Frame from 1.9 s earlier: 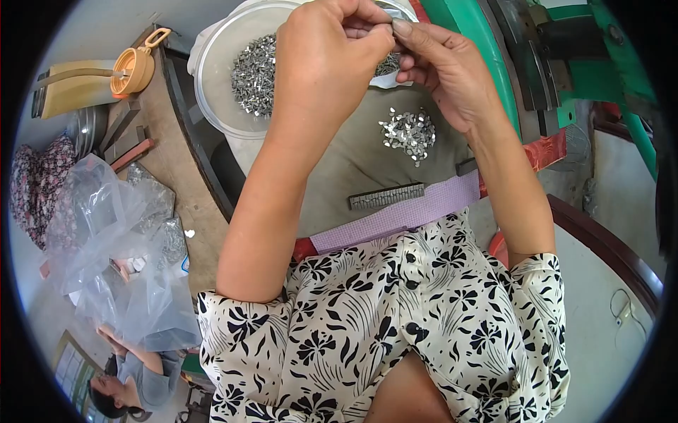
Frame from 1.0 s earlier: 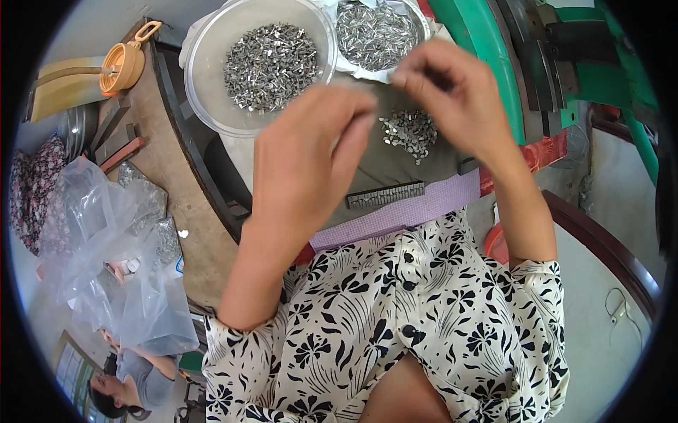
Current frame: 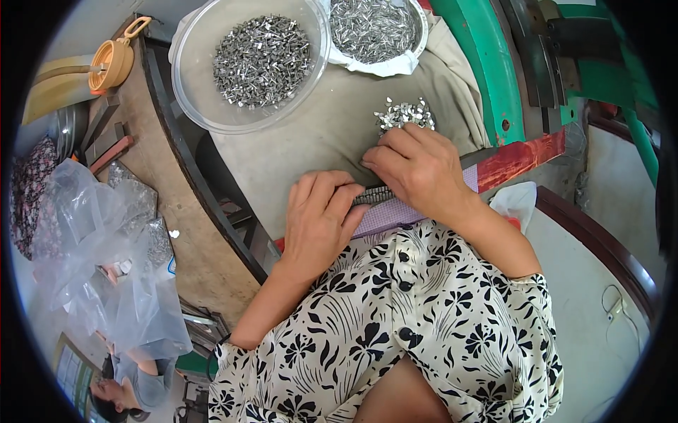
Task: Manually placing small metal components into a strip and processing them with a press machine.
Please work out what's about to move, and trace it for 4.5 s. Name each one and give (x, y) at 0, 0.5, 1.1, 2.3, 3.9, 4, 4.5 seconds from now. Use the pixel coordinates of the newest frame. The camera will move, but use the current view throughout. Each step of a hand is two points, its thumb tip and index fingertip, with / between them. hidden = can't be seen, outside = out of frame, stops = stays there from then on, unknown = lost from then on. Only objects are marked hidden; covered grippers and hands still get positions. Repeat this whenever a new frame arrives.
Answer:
slotted metal jig strip: (374, 196) (354, 205) (351, 204) (343, 207) (346, 202) (345, 203) (355, 200)
left hand: (359, 211)/(356, 191) (345, 220)/(332, 196) (350, 215)/(347, 213) (337, 217)/(332, 204) (341, 216)/(332, 203) stops
right hand: (377, 164)/(377, 158) (369, 189)/(370, 180) (356, 208)/(360, 201) (346, 199)/(346, 190) (362, 200)/(365, 187) (361, 200)/(363, 187) (373, 197)/(376, 185)

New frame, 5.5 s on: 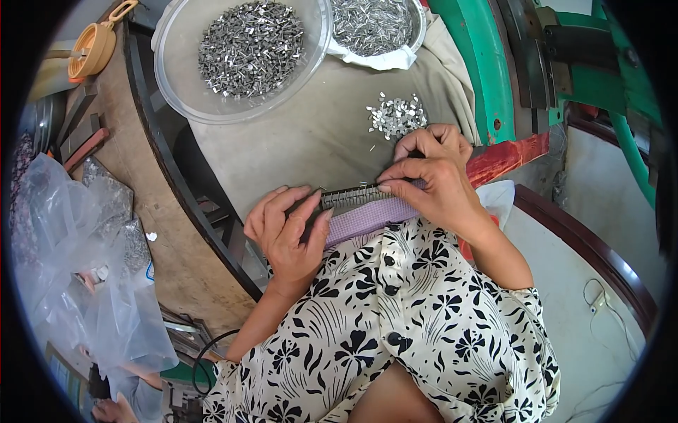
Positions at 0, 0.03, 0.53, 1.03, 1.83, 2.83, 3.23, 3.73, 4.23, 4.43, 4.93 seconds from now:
right hand: (385, 192)/(388, 179) (385, 193)/(388, 180) (392, 189)/(393, 178) (392, 185)/(396, 176) (418, 160)/(423, 152) (407, 157)/(399, 148) (409, 158)/(405, 154) (394, 188)/(397, 179) (436, 155)/(440, 147) (429, 149)/(432, 139) (423, 144)/(426, 136)

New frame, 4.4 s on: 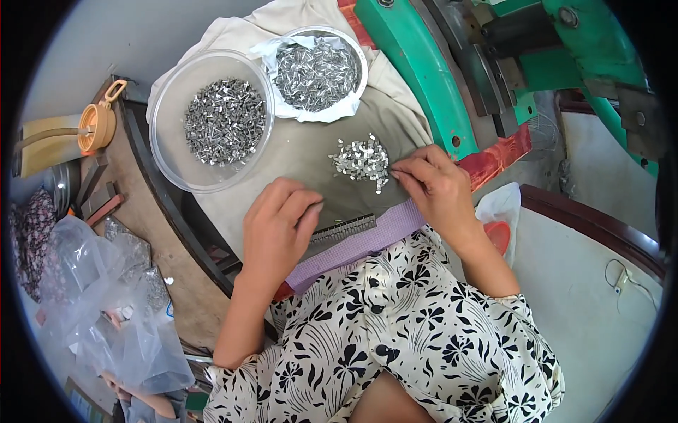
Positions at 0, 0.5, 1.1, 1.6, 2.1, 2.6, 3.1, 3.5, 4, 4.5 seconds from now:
slotted metal jig strip: (342, 229) (342, 229) (342, 229) (342, 229) (342, 229) (342, 229) (339, 244) (336, 245) (344, 234) (344, 231)
left hand: (312, 208)/(309, 200) (357, 186)/(358, 177) (342, 184)/(347, 171) (346, 189)/(342, 183) (307, 201)/(304, 194) (305, 260)/(291, 240) (305, 267)/(295, 253) (307, 266)/(295, 253) (316, 259)/(305, 248) (315, 254)/(304, 242)
right hand: (398, 177)/(398, 168) (391, 174)/(392, 166) (392, 173)/(396, 167) (393, 180)/(391, 171) (373, 183)/(370, 175) (393, 222)/(387, 208) (388, 237)/(378, 223) (351, 226)/(350, 217) (380, 206)/(379, 198) (383, 214)/(382, 208)

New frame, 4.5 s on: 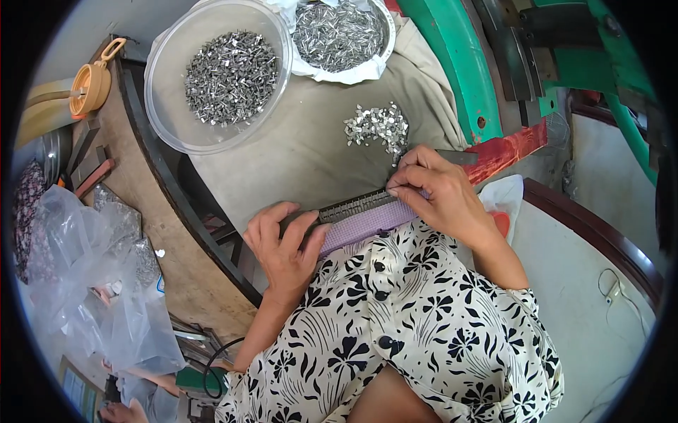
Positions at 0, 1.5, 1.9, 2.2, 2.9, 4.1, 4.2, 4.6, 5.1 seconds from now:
slotted metal jig strip: (353, 206) (362, 202) (344, 207) (354, 201) (358, 198) (529, 104) (532, 111) (527, 121) (505, 63)
flat dark metal cover bar: (458, 158) (446, 174) (389, 193) (361, 204) (363, 206) (537, 104) (539, 110) (533, 122) (513, 62)
left hand: (319, 229)/(309, 216) (329, 225)/(321, 213) (329, 226)/(321, 214) (320, 225)/(309, 219) (329, 224)/(317, 223) (512, 72)/(525, 66) (520, 77)/(527, 74) (512, 108)/(515, 98) (488, 118)/(518, 96)
right hand: (396, 192)/(395, 185) (461, 185)/(469, 168) (420, 198)/(421, 179) (399, 205)/(393, 187) (396, 206)/(394, 185) (533, 137)/(546, 131) (532, 144)/(545, 140) (519, 144)/(534, 138) (524, 79)/(523, 66)

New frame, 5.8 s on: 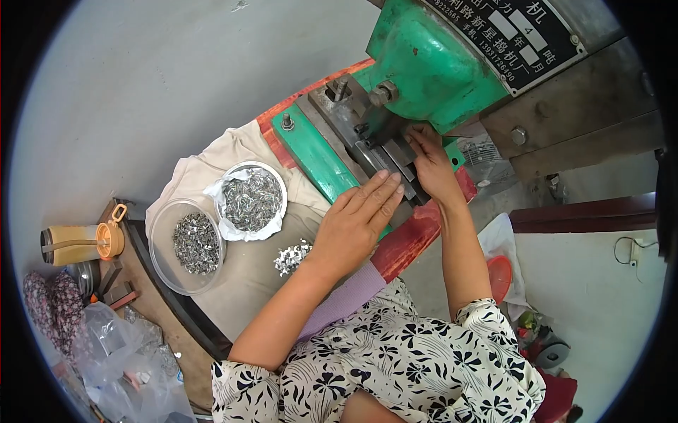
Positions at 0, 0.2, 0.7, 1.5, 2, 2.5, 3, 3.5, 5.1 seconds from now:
slotted metal jig strip: (376, 162) (379, 171) (378, 169) (371, 171) (370, 152) (373, 148) (380, 144) (375, 146) (388, 159)
flat dark metal cover bar: (381, 159) (383, 167) (382, 165) (376, 167) (374, 149) (378, 145) (385, 142) (380, 144) (390, 155)
left hand: (377, 216)/(396, 189) (375, 211)/(358, 157) (382, 201)/(347, 145) (378, 203)/(349, 144) (377, 177)/(346, 121) (377, 168)/(346, 115) (381, 168)/(350, 115) (380, 167)/(351, 110) (400, 192)/(361, 132)
right hand: (406, 141)/(403, 134) (462, 150)/(465, 140) (592, 139)/(596, 129) (579, 151)/(584, 144) unknown

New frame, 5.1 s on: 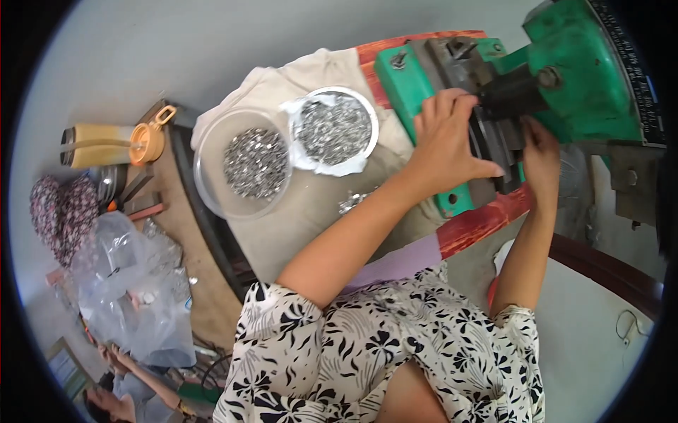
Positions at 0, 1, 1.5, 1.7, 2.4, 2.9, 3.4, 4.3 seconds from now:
slotted metal jig strip: (486, 137) (488, 184) (402, 189) (265, 153) (383, 271) (377, 268) stops
flat dark metal cover bar: (492, 135) (496, 180) (401, 182) (262, 145) (449, 227) hidden hidden hidden
left hand: (487, 174)/(471, 101) (464, 198)/(466, 178) (349, 182)/(364, 160) (240, 179)/(241, 143) (360, 274)/(359, 275) (331, 264)/(328, 258) (336, 271)/(338, 265) (325, 265)/(325, 257)
right hand: (525, 117)/(519, 117) (503, 204)/(511, 197) (425, 208)/(432, 176) (301, 156)/(300, 123) (470, 227)/(470, 222) (407, 249)/(402, 238) (389, 240)/(390, 233) (357, 229)/(350, 222)

